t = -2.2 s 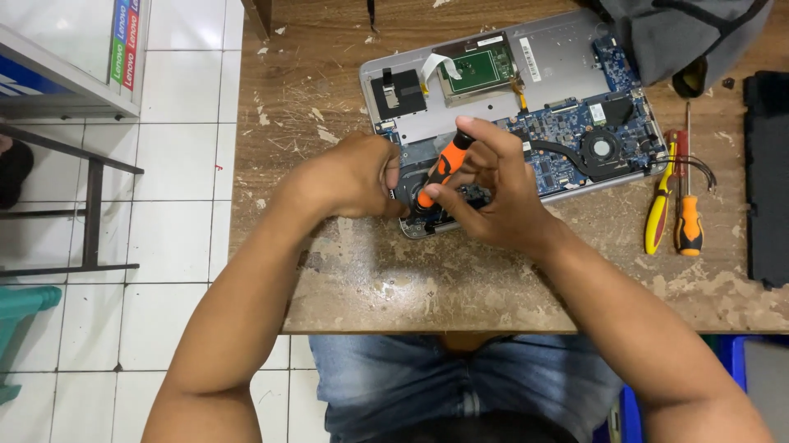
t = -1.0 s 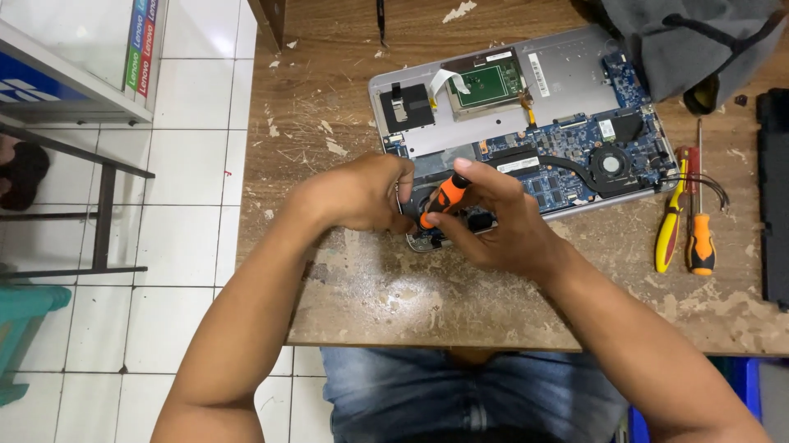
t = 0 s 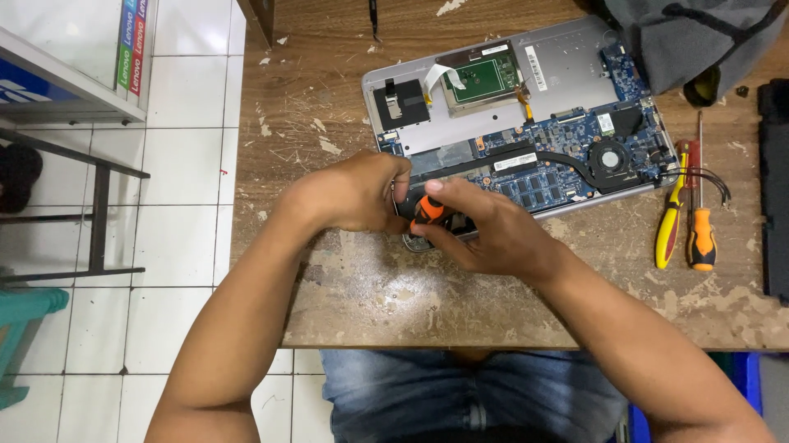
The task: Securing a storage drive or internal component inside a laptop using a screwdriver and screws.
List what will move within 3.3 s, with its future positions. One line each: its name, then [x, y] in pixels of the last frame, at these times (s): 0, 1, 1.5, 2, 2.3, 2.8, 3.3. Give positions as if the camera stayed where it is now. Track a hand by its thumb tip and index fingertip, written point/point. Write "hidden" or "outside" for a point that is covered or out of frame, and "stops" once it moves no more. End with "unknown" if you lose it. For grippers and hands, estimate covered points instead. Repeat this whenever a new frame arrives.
orange and black precision screwdriver: [427, 210] [420, 229] stops
right hand: [422, 233]/[426, 185] [418, 244]/[423, 222] [416, 240]/[421, 212] [418, 240]/[418, 214] [420, 239]/[421, 209] [418, 239]/[426, 211] [414, 241]/[415, 215]

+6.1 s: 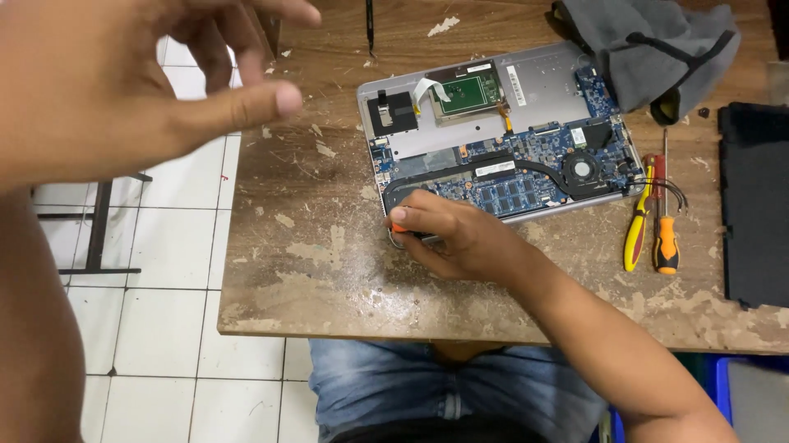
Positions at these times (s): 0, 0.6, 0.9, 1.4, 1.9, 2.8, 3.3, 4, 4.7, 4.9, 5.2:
right hand: [401, 238]/[394, 213] [405, 246]/[393, 217] [410, 243]/[395, 214] [407, 243]/[394, 218] [407, 232]/[402, 221] [411, 234]/[398, 213] [418, 235]/[397, 215] [412, 234]/[399, 210] [406, 233]/[399, 208] [402, 236]/[392, 203] [409, 236]/[405, 203]

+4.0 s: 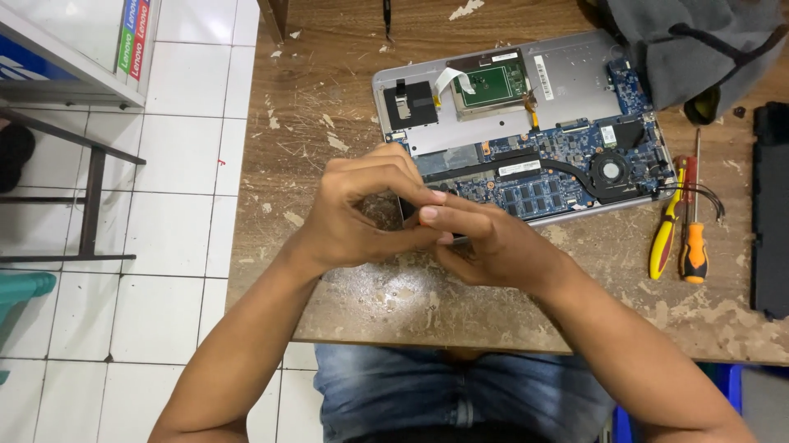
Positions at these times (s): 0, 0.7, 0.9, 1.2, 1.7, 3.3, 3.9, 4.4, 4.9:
translucent plastic compartment box: hidden hidden hidden hidden hidden hidden hidden [75, 156] [283, 231]
left hand: [447, 231]/[440, 211] [440, 231]/[441, 212] [440, 230]/[442, 205] [414, 206]/[423, 201] [416, 202]/[407, 216] unknown
right hand: [434, 238]/[426, 217] [428, 238]/[428, 216] [425, 242]/[423, 211] [431, 240]/[435, 210] [433, 237]/[446, 205] [426, 244]/[428, 217] [421, 241]/[416, 218] [421, 243]/[433, 216] [414, 237]/[424, 209]

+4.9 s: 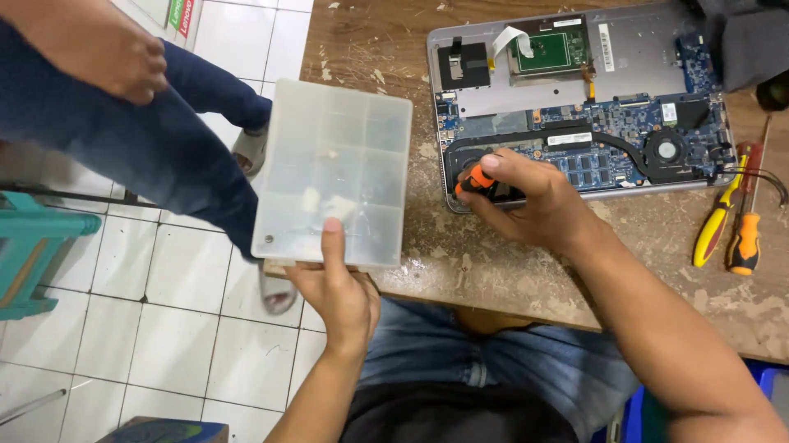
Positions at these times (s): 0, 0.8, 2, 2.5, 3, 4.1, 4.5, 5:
orange and black precision screwdriver: [476, 180] [479, 181] [482, 180] [477, 177] [475, 179] [468, 185] [461, 189] [469, 184]
translucent plastic compartment box: [334, 175] [329, 192] [379, 157] stops
left hand: [333, 219]/[290, 219] [275, 178]/[280, 139] [465, 278]/[441, 296] unknown
right hand: [459, 193]/[479, 159] [467, 200]/[492, 160] [464, 208]/[502, 151] [463, 205]/[485, 126] [462, 207]/[479, 130] [465, 211]/[469, 129] [447, 217]/[448, 125] [455, 211]/[469, 128]

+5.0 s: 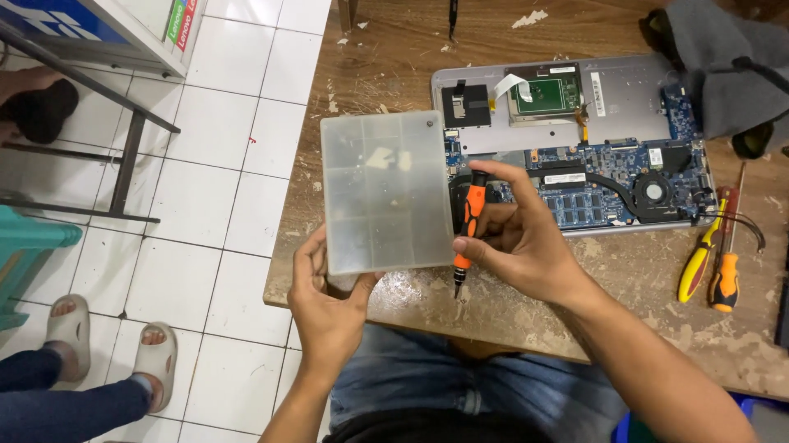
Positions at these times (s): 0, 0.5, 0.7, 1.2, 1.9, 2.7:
orange and black precision screwdriver: [470, 221] [472, 213] [476, 209] [463, 217] [458, 218] [438, 251]
left hand: [386, 272]/[328, 228] [386, 270]/[325, 225] [384, 270]/[323, 226] [382, 275]/[325, 230] [384, 277]/[324, 235] [389, 278]/[308, 205]
right hand: [456, 247]/[471, 168] [458, 237]/[478, 159] [463, 232]/[483, 155] [450, 237]/[469, 164] [448, 235]/[462, 164] [416, 282]/[410, 219]

